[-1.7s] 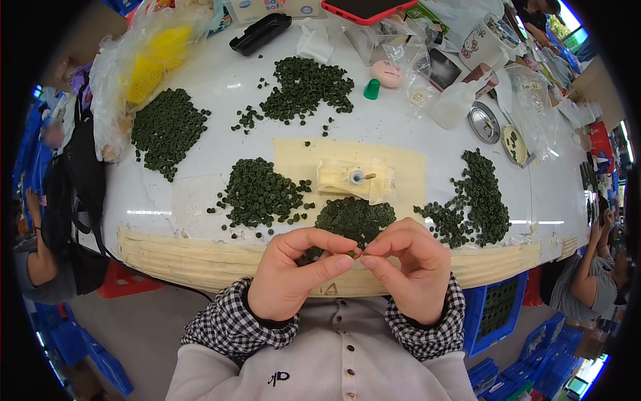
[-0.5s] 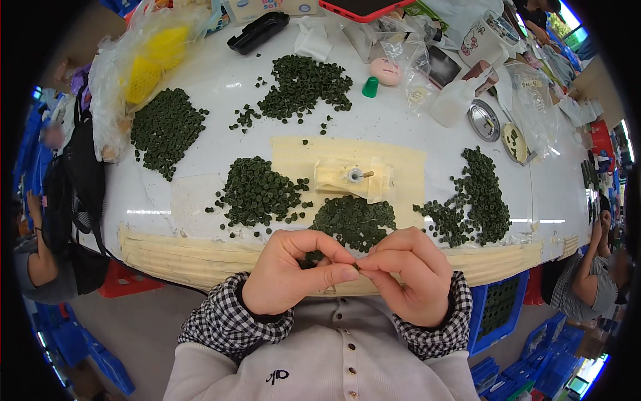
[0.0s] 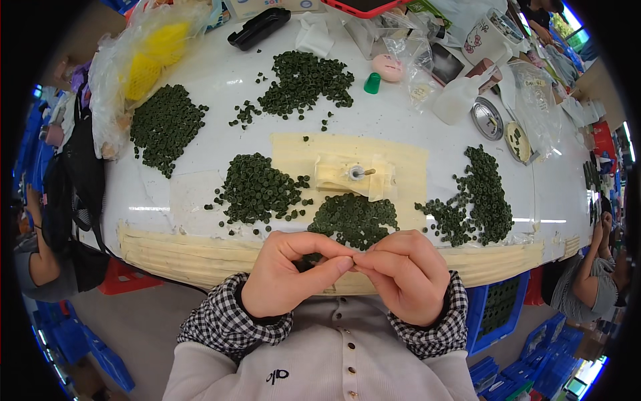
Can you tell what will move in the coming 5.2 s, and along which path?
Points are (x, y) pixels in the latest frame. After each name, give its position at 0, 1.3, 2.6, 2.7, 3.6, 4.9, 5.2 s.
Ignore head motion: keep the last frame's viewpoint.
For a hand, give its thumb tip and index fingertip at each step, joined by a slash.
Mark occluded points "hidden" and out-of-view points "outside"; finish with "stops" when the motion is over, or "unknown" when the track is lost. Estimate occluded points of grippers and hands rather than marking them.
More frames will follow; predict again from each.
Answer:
handful of small dark green caps: (307, 262) (305, 265) (267, 260) (272, 260) (289, 271) (302, 275) (302, 272)
left hand: (345, 266)/(355, 257) (343, 267)/(348, 263) (271, 221)/(288, 206) (277, 223)/(298, 204) (293, 232)/(321, 234) (304, 236)/(331, 241) (308, 239)/(333, 241)
right hand: (366, 266)/(365, 253) (365, 267)/(366, 257) (370, 257)/(377, 252) (371, 256)/(376, 249) (377, 240)/(374, 231) (377, 252)/(380, 245) (375, 260)/(377, 251)

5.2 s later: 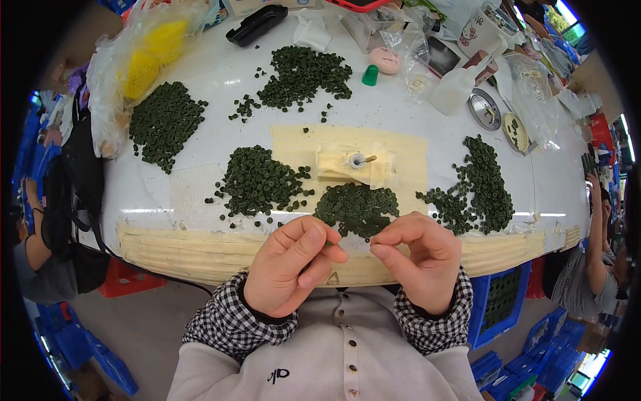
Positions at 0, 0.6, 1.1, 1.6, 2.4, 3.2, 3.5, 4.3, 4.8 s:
handful of small dark green caps: (304, 262) (304, 255) (304, 249) (301, 252) (299, 253) (298, 245) (298, 248) (301, 253) (306, 247)
left hand: (310, 229)/(335, 230) (317, 238)/(329, 241) (330, 251)/(342, 233) (341, 255)/(340, 240) (340, 253)/(339, 240) (325, 242)/(330, 232) (327, 245)/(330, 234) (337, 254)/(338, 242) (338, 249)/(340, 240)
right hand: (377, 249)/(380, 240) (381, 248)/(375, 237) (369, 250)/(367, 240) (363, 248)/(363, 240) (361, 248)/(358, 238) (357, 246)/(362, 236) (360, 244)/(364, 235) (359, 249)/(365, 240) (360, 254)/(363, 238)

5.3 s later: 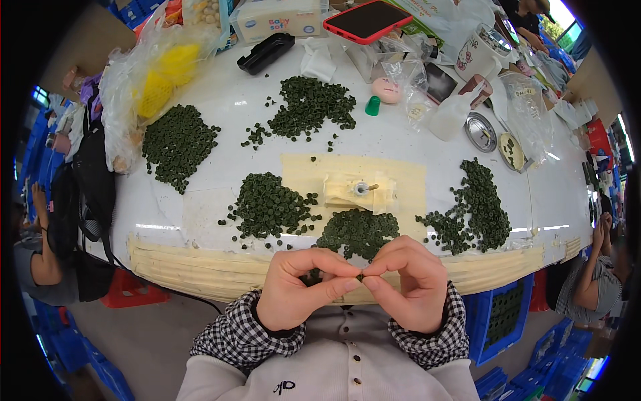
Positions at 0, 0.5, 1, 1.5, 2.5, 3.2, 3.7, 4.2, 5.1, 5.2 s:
handful of small dark green caps: (312, 277) (319, 281) (317, 282) (320, 265) (314, 256) (306, 259) (301, 266) (254, 252) (262, 271) (258, 268)
small dark green cap: (361, 278) (367, 278) hidden hidden (362, 254) (354, 253) (346, 266) hidden hidden hidden
left hand: (352, 284)/(355, 272) (358, 285)/(363, 276) (353, 285)/(358, 278) (353, 276)/(356, 275) (348, 258)/(354, 256) (342, 260)/(346, 258) (335, 273)/(340, 265) (259, 220)/(274, 226) (263, 235)/(291, 235) (257, 230)/(285, 226)
right hand: (369, 278)/(371, 268) (370, 277)/(375, 272) (366, 284)/(369, 276) (360, 274)/(364, 266) (373, 259)/(369, 248) (364, 260)/(360, 251) (355, 273)/(354, 263) (393, 250)/(391, 242) (360, 271)/(363, 263) (367, 274)/(370, 266)

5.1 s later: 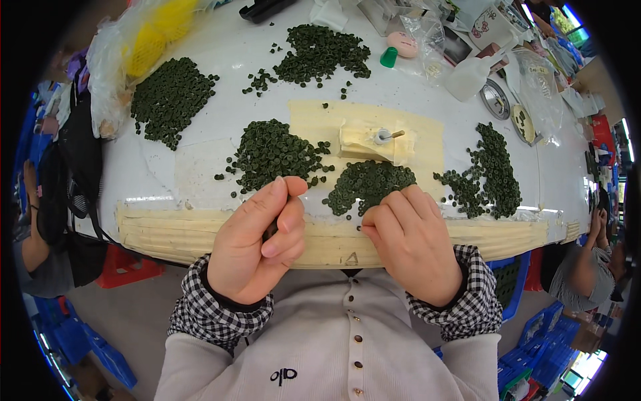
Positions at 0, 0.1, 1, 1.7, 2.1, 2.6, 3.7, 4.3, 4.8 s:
handful of small dark green caps: (269, 231) (264, 227) hidden (272, 237) (267, 238) hidden hidden hidden (332, 218)
left hand: (270, 188)/(304, 187) (263, 183)/(297, 177) (290, 189)/(311, 178) (289, 190)/(305, 179) (282, 191)/(295, 185) (280, 196)/(295, 187) (349, 195)/(366, 192) (349, 196)/(369, 200) (358, 210)/(370, 211)
right hand: (376, 231)/(379, 222) (383, 234)/(387, 225) (382, 226)/(388, 218) (363, 224)/(372, 217) (378, 224)/(375, 202) (376, 233)/(366, 207) (406, 209)/(395, 197) (400, 221)/(397, 209) (398, 227)/(402, 218)

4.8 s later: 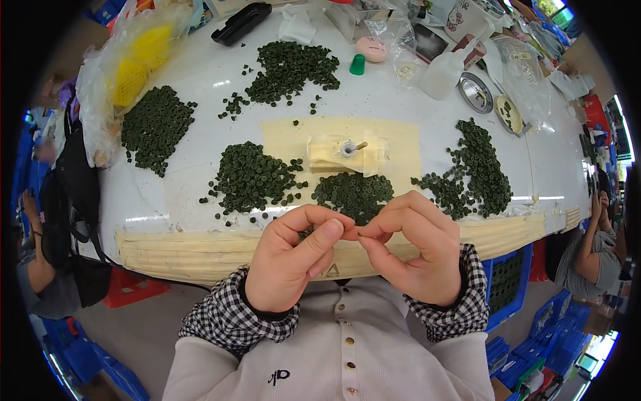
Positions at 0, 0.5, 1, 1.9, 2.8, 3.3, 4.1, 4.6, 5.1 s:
handful of small dark green caps: (306, 234) (308, 234) (310, 234) (300, 247) (303, 247) (300, 246) (298, 245) (298, 238) (302, 246)
small dark green cap: hidden hidden hidden (345, 250) (351, 247) (349, 243) (346, 242) (345, 235) (350, 248)
left hand: (330, 224)/(343, 223) (320, 217)/(338, 219) (330, 233)/(339, 224) (342, 261)/(336, 247) (343, 254)/(348, 243) (340, 245)/(346, 227) (334, 247)/(338, 212) (332, 238)/(336, 215) (339, 248)/(343, 241)
right hand: (372, 237)/(373, 229) (369, 241)/(371, 231) (373, 240)/(377, 230) (359, 251)/(364, 242) (364, 251)/(367, 238) (365, 246)/(361, 234) (358, 248)/(355, 234) (356, 243)/(353, 230) (365, 245)/(356, 233)

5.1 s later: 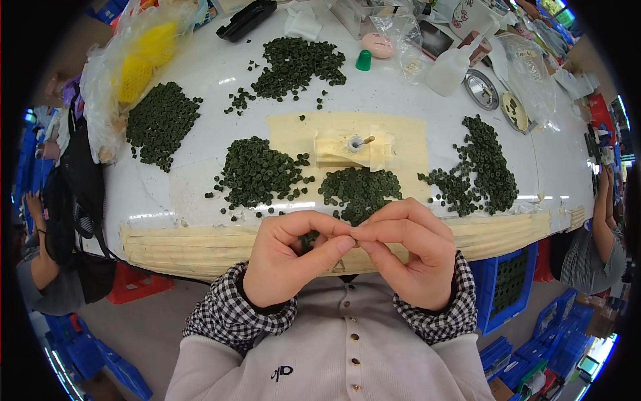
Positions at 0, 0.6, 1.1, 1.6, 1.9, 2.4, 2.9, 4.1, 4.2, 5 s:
handful of small dark green caps: (307, 241) (305, 251) (265, 239) (268, 251) (296, 243) (304, 243) hidden (311, 231) stops
small dark green cap: (357, 243) (353, 246) (287, 193) hidden hidden hidden hidden hidden hidden hidden
left hand: (346, 243)/(350, 236) (341, 252)/(346, 244) (272, 198)/(289, 202) (279, 209)/(292, 186) (297, 205)/(324, 208) (314, 214)/(340, 199) (326, 219)/(346, 210) (338, 236)/(343, 219) (340, 239)/(342, 220) (335, 224)/(348, 219)
right hand: (372, 240)/(363, 228) (367, 248)/(365, 236) (393, 216)/(390, 202) (364, 214)/(368, 207) (380, 212)/(380, 203) (391, 217)/(384, 207) (380, 227)/(378, 212) (374, 231)/(369, 220) (372, 232)/(370, 221) (366, 233)/(368, 220)

